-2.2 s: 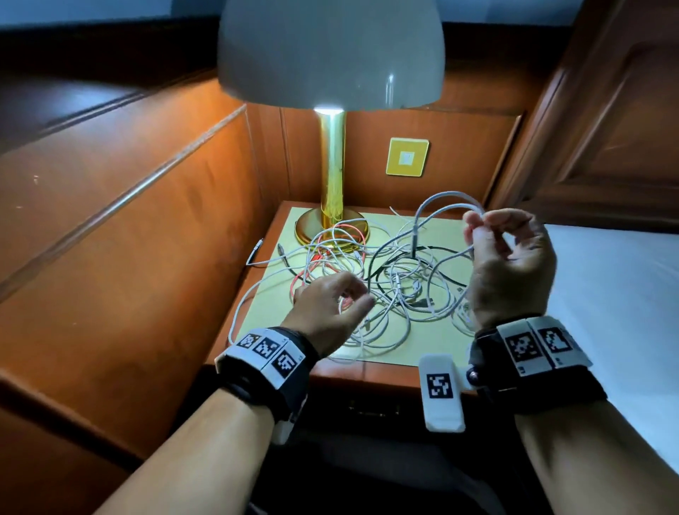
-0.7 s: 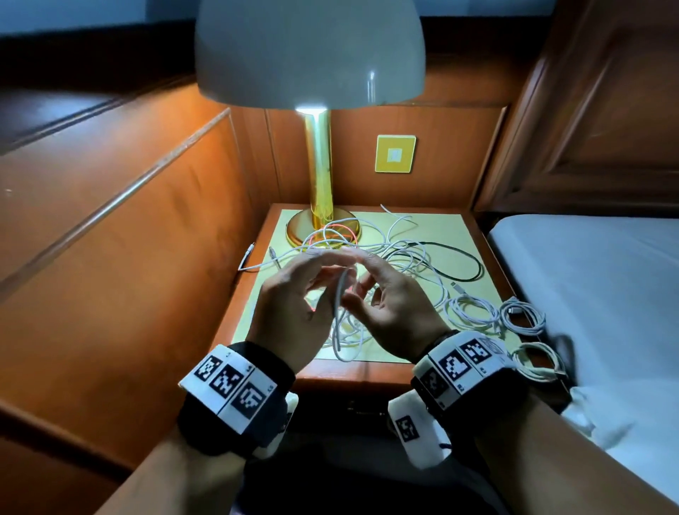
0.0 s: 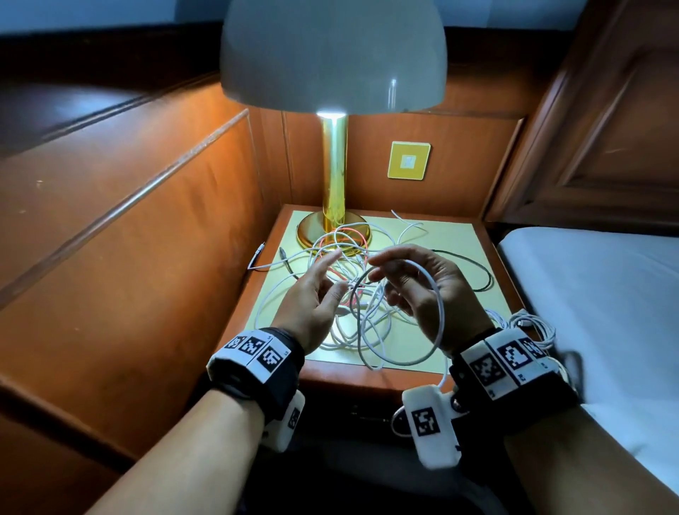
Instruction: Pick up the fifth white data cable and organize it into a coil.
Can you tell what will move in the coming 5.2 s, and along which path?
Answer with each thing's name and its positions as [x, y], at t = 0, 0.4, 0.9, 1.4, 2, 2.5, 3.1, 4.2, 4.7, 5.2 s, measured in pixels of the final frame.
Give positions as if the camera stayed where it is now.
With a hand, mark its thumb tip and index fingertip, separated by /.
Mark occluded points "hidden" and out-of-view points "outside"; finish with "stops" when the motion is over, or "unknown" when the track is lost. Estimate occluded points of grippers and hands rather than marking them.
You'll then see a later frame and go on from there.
white data cable: [408, 297] [418, 290] [371, 310] [357, 326] [351, 344] [427, 240] [411, 252] [369, 295] [362, 288] [407, 262]
left hand: [346, 283]/[348, 252] [339, 288]/[354, 278] [296, 244]/[306, 238] [315, 273]/[323, 261] [324, 273]/[331, 258] [271, 276]/[276, 275] [268, 275]/[248, 259] [341, 272]/[346, 262] [329, 291]/[333, 272] [322, 286]/[307, 311]
right hand: [385, 268]/[373, 266] [414, 245]/[408, 243] [391, 304]/[371, 301] [344, 307]/[364, 290] [336, 333]/[340, 333] [484, 251]/[488, 242] [460, 255]/[462, 250] [344, 292]/[354, 293] [352, 269]/[343, 272] [410, 237]/[402, 235]

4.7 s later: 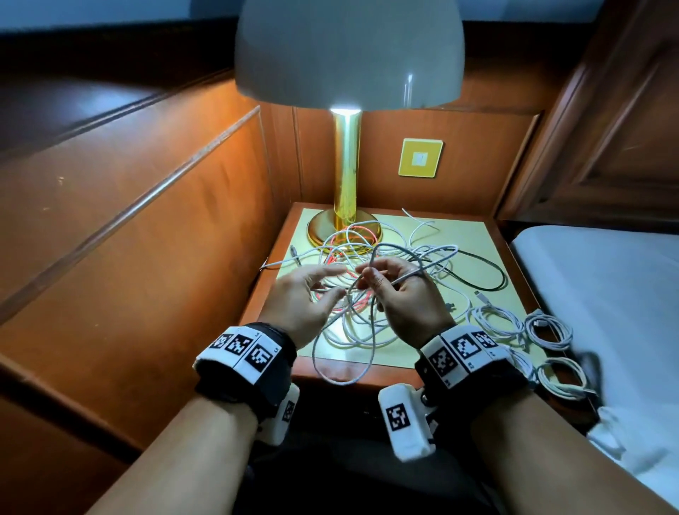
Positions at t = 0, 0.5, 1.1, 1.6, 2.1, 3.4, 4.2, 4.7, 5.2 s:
white data cable: [377, 287] [422, 261] [446, 255] [456, 254] [459, 255] [474, 362] outside outside [473, 435]
left hand: [343, 289]/[347, 270] [335, 284]/[320, 309] [282, 254]/[292, 277] [280, 258]/[269, 239] [361, 277]/[357, 280] [377, 292]/[375, 300] outside [498, 437]/[556, 443] [455, 382]/[453, 377]
right hand: [367, 267]/[358, 270] [427, 235]/[419, 233] [463, 227]/[459, 225] [466, 224]/[464, 214] [474, 216]/[472, 210] [477, 305]/[462, 309] [635, 468]/[597, 462] outside [518, 418]/[534, 462]

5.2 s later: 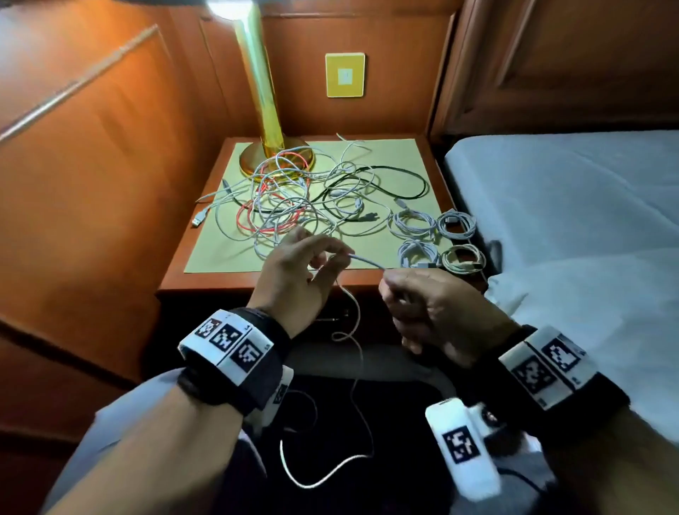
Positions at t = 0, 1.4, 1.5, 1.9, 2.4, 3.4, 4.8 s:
white data cable: [355, 292] [402, 252] [400, 253] [402, 263] [395, 256] [460, 196] [406, 245]
left hand: [345, 257]/[345, 254] [387, 234]/[390, 237] [389, 233]/[389, 235] [392, 239]/[392, 243] [383, 238]/[392, 230] [361, 226]/[362, 219] [387, 242]/[396, 236]
right hand: [386, 271]/[390, 297] [404, 278]/[390, 260] [400, 274]/[394, 266] [415, 251]/[413, 249] [411, 255]/[406, 256] [520, 192]/[520, 204] [434, 224]/[428, 241]

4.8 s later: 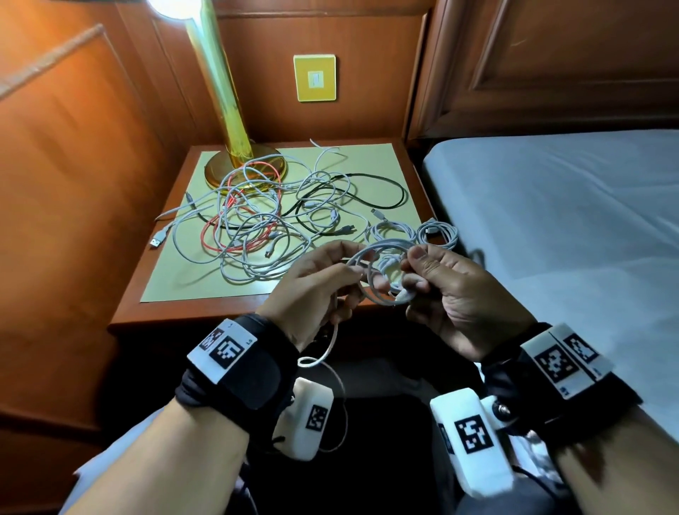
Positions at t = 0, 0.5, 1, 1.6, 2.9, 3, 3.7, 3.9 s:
white data cable: [382, 272] [378, 294] [383, 280] [440, 234] [394, 279] [394, 277] [386, 278] [387, 275]
left hand: [361, 270]/[371, 261] [374, 264]/[369, 278] [361, 266]/[369, 258] [394, 288]/[399, 290] [355, 259]/[371, 245] [358, 264]/[369, 247] [380, 274]/[381, 257] [378, 274]/[386, 246]
right hand: [412, 247]/[407, 267] [392, 258]/[382, 293] [416, 240]/[422, 278] [432, 236]/[413, 251] [423, 240]/[422, 271] [424, 239]/[424, 269] [404, 249]/[397, 274] [404, 248]/[393, 272]

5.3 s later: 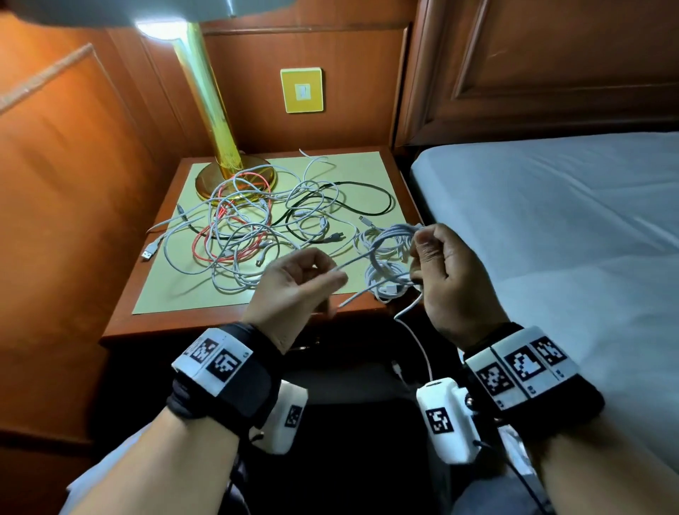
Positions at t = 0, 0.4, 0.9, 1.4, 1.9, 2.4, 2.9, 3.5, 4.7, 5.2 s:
white data cable: [395, 255] [408, 252] [404, 268] [376, 284] [354, 255] [349, 256] [327, 246] [296, 244] [333, 256] [264, 243]
left hand: [348, 275]/[336, 277] [341, 264]/[322, 275] [359, 285]/[355, 287] [363, 276]/[361, 292] [342, 257]/[345, 264] [338, 254]/[337, 263] [311, 241]/[314, 248] [284, 231]/[280, 233] [317, 245]/[320, 241] [252, 231]/[255, 241]
right hand: [419, 232]/[408, 243] [438, 221]/[425, 247] [418, 240]/[415, 267] [387, 260]/[383, 274] [370, 303]/[356, 279] [365, 291]/[379, 295] [392, 262]/[372, 272] [452, 239]/[457, 248] [358, 289]/[358, 297] [452, 227]/[436, 247]

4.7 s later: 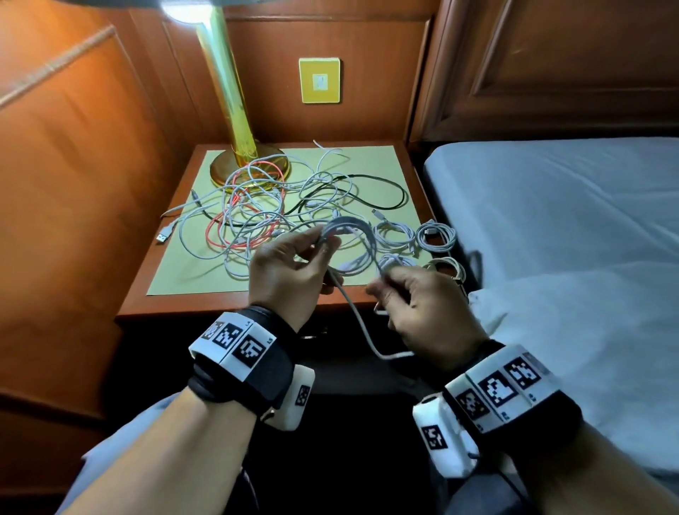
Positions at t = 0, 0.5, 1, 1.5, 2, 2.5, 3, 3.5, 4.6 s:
white data cable: [348, 246] [281, 230] [346, 244] [353, 245] [331, 239] [378, 294] [397, 261] [379, 303] [381, 300]
left hand: [333, 234]/[336, 230] [269, 218]/[271, 228] [332, 233]/[331, 231] [340, 235]/[341, 235] [321, 225]/[320, 224] [375, 271]/[381, 258] [369, 268]/[371, 248] [363, 280]/[376, 264] [375, 276]/[370, 271]
right hand: [372, 280]/[370, 288] [469, 222]/[452, 241] [377, 283]/[396, 254] [401, 255]/[408, 261] [402, 311]/[403, 319] [378, 283]/[379, 305] [417, 251]/[418, 280] [391, 262]/[378, 294] [402, 266]/[390, 284]

